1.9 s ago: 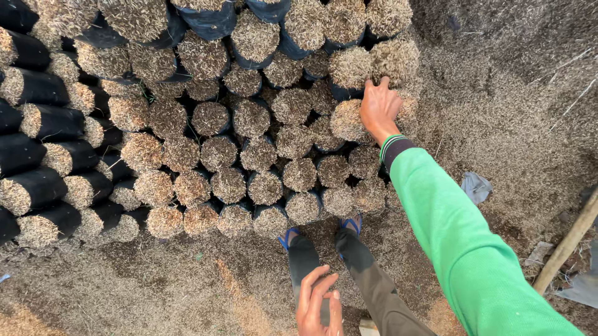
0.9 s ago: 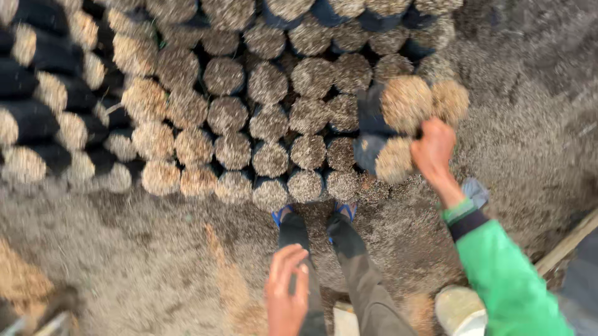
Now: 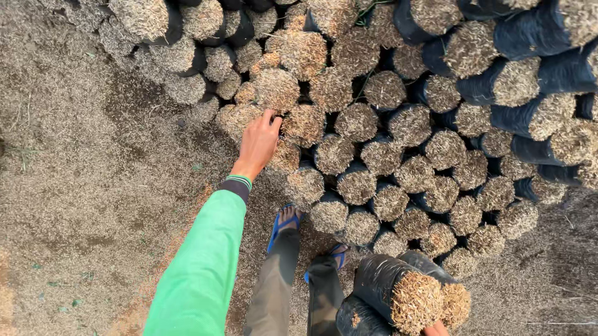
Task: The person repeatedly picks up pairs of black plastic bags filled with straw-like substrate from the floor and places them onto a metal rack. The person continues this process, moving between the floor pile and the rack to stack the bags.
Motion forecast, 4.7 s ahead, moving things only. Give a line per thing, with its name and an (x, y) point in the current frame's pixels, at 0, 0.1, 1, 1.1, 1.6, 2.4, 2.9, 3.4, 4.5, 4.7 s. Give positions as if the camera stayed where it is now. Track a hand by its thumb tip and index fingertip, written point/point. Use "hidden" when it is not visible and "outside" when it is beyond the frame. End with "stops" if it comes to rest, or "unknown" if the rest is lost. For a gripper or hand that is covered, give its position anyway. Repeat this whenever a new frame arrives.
bunch of black substrate-filled bags: (400, 299) (400, 295) (386, 296) (389, 298) (394, 300) (401, 298) (395, 297) (385, 290) hidden hidden
bunch of black substrate-filled bags: (275, 121) (275, 121) (275, 121) (275, 121) (275, 121) (274, 123) (275, 122) (271, 125) outside outside
left hand: (270, 133)/(275, 122) (269, 128)/(274, 118) (249, 126)/(252, 121) (225, 128)/(228, 128) (221, 150)/(223, 137) (268, 134)/(286, 124) (272, 132)/(284, 124) (275, 131)/(278, 129) outside outside
right hand: (417, 320)/(418, 312) (415, 315)/(416, 307) (409, 317)/(409, 307) (411, 318)/(410, 307) (415, 323)/(414, 310) (413, 317)/(410, 302) (411, 316)/(408, 300) (396, 324)/(400, 301) unknown

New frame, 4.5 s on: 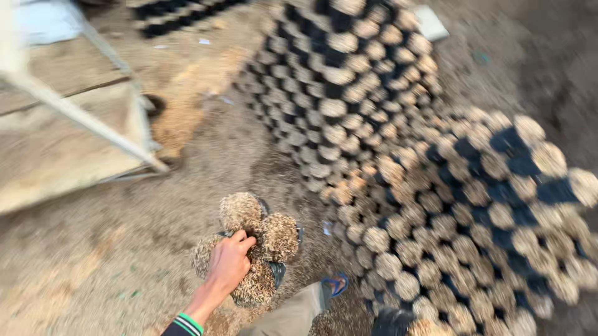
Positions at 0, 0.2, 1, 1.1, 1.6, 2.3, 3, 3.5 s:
bunch of black substrate-filled bags: hidden hidden hidden (19, 189) outside outside outside outside
bunch of black substrate-filled bags: (247, 249) (145, 281) outside outside outside outside outside outside
left hand: (241, 256)/(252, 241) (139, 293)/(149, 269) outside outside outside outside outside outside

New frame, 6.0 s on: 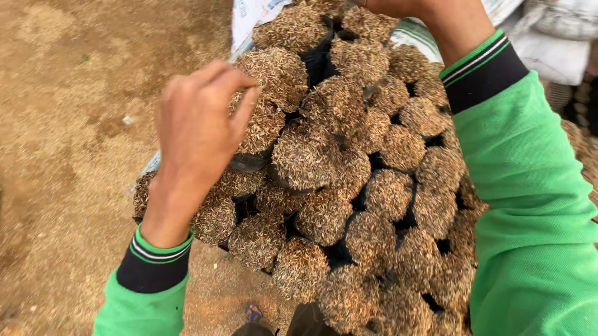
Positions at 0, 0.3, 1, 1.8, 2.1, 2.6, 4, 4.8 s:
left hand: (255, 88)/(251, 87) (169, 94)/(169, 106) outside outside outside outside outside outside

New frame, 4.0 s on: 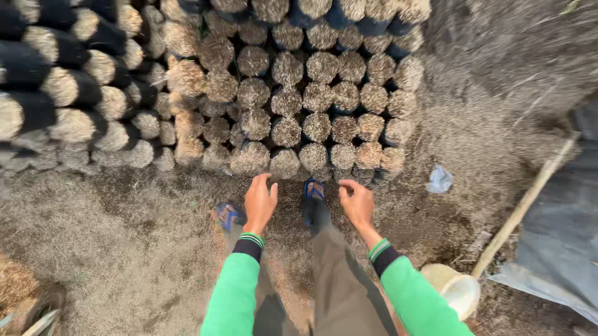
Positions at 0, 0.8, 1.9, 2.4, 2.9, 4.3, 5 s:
bunch of black substrate-filled bags: (268, 145) (268, 145) (269, 151) (267, 151) (263, 161) outside outside
bunch of black substrate-filled bags: (329, 142) (329, 142) (328, 150) (328, 149) (328, 157) hidden outside
left hand: (275, 187)/(268, 178) (281, 158)/(277, 146) (271, 157)/(275, 148) (270, 157)/(272, 151) (265, 165)/(267, 158) outside outside
right hand: (340, 189)/(341, 183) (327, 157)/(328, 143) (328, 155)/(327, 145) (325, 156)/(327, 148) (330, 162)/(330, 155) outside outside

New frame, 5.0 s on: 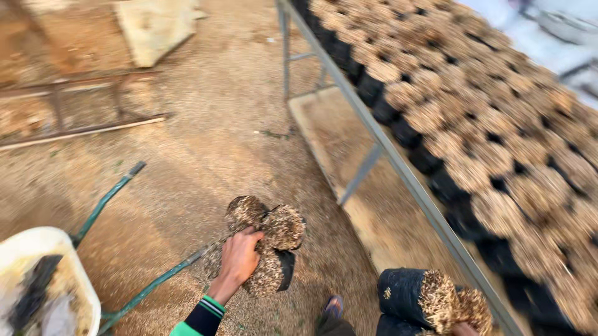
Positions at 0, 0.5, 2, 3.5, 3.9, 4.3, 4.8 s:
bunch of black substrate-filled bags: (256, 245) (278, 139) outside outside outside outside outside
bunch of black substrate-filled bags: (432, 310) (434, 101) outside hidden outside outside outside
left hand: (252, 254)/(262, 232) (270, 144)/(282, 124) outside outside outside outside outside
right hand: (448, 311)/(454, 299) (451, 117)/(446, 109) outside unknown

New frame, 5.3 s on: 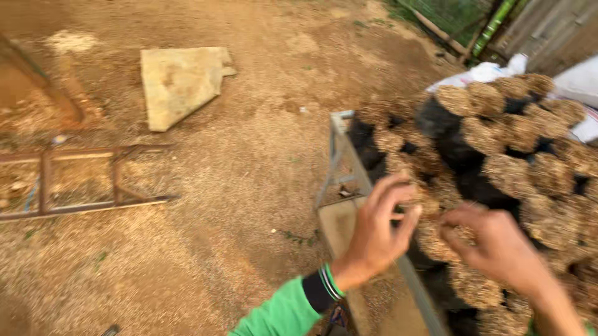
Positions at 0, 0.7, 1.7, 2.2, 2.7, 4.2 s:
left hand: (423, 215)/(418, 195) outside/(260, 335) unknown
right hand: (444, 234)/(440, 220) outside outside unknown

